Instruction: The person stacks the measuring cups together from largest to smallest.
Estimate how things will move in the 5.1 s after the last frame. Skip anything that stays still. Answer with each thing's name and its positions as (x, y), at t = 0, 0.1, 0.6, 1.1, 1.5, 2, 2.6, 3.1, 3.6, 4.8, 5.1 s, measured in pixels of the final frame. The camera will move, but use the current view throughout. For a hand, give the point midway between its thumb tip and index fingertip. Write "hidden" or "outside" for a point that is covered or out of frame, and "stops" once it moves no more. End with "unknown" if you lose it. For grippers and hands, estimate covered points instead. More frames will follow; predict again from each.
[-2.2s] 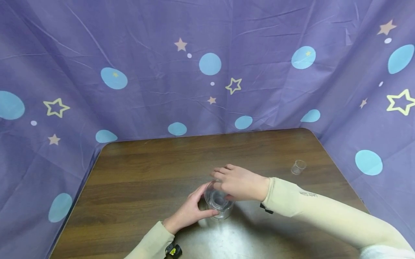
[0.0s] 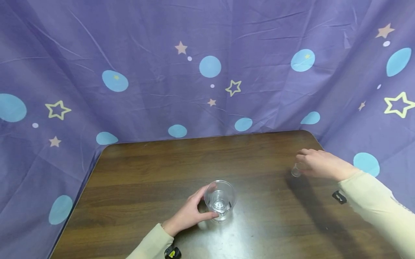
smallest clear measuring cup: (297, 170) (297, 170) (297, 170) (297, 170) (297, 170) (297, 170) (297, 171) (290, 175) (281, 178) (251, 180) (242, 180)
right hand: (294, 170) (296, 170) (302, 170) (299, 169) (296, 171) (297, 169) (295, 168) (288, 174) (281, 177) (250, 176) (241, 177)

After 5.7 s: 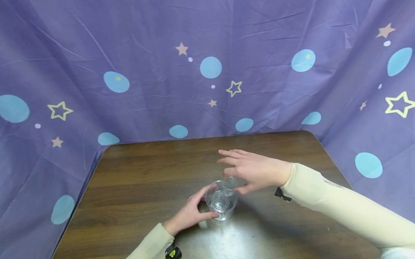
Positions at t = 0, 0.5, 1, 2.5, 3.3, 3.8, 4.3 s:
smallest clear measuring cup: (229, 186) (224, 190) (221, 196) (221, 200) stops
right hand: (229, 185) (224, 189) (218, 193) (216, 188) (230, 184) (241, 181) (247, 182)

